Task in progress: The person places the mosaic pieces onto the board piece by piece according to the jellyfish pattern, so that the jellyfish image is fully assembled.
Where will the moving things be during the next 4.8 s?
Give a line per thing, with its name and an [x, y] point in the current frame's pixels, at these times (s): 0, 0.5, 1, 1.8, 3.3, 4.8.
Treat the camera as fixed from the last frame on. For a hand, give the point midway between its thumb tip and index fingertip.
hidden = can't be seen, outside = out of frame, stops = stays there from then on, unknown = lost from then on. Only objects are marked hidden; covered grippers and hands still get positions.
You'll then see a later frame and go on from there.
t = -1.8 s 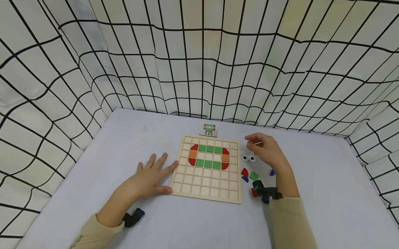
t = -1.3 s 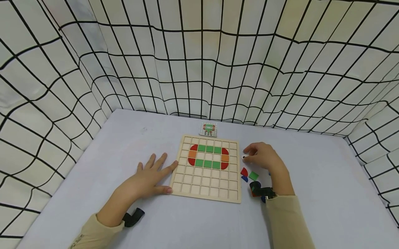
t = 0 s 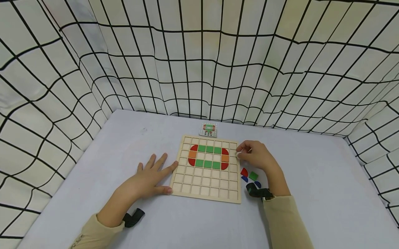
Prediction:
white round eye piece: [239, 155] [225, 154] [220, 156] [212, 158] [198, 157] [200, 155]
right hand: [230, 153] [218, 151] [212, 153] [205, 156] [191, 154] [199, 145]

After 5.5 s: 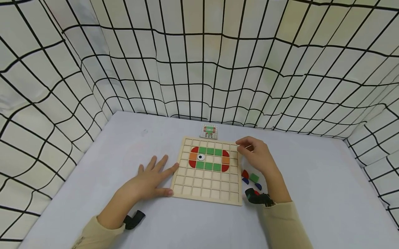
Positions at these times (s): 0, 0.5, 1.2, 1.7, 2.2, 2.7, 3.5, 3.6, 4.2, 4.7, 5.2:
white round eye piece: [253, 161] [253, 161] [253, 161] [253, 161] [249, 161] [236, 153] [218, 156] [217, 156] stops
right hand: [229, 145] [242, 146] [245, 151] [245, 160] [243, 161] [230, 151] [212, 154] stops

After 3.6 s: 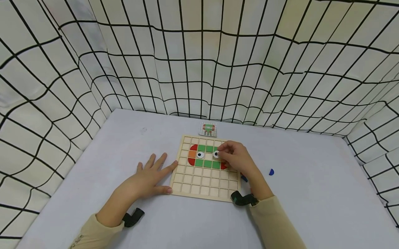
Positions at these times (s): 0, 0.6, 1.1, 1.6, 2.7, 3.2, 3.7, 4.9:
right hand: [210, 152] [209, 153] [209, 154] [211, 152] [240, 151] [255, 150] [249, 163] [243, 174]

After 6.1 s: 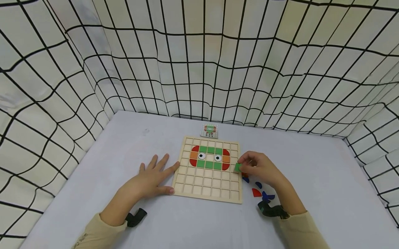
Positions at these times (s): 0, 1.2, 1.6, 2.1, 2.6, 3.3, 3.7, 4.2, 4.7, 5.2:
green square tile: [238, 168] [212, 172] [208, 173] stops
right hand: [231, 165] [205, 169] [202, 171] [201, 171] [202, 172] [227, 162] [233, 164] [236, 170] stops

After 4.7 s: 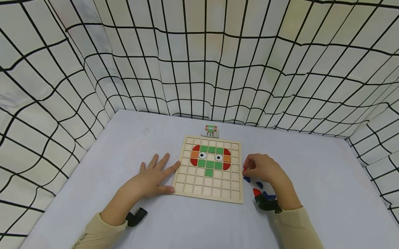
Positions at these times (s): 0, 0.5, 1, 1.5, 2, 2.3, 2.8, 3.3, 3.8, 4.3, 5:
red quarter-circle tile: [245, 172] [244, 171] [238, 166] [230, 168] [222, 171] [219, 172] stops
right hand: [237, 172] [237, 169] [230, 164] [223, 165] [216, 169] [213, 171] [210, 171] [209, 172] [209, 173] [217, 166] [234, 157]

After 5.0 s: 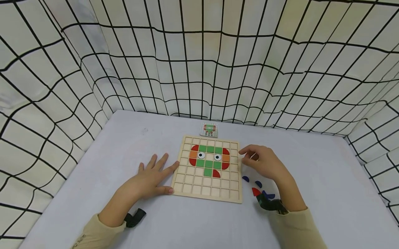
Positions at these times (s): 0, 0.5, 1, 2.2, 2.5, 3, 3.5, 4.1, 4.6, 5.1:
red quarter-circle tile: [256, 192] [256, 192] [256, 192] [255, 192] [246, 183] [221, 151] [213, 152] [200, 165] [200, 171] [199, 172]
right hand: [233, 157] [245, 164] [246, 186] [245, 193] [232, 185] [208, 154] [204, 150] [192, 165] [191, 170] [191, 172]

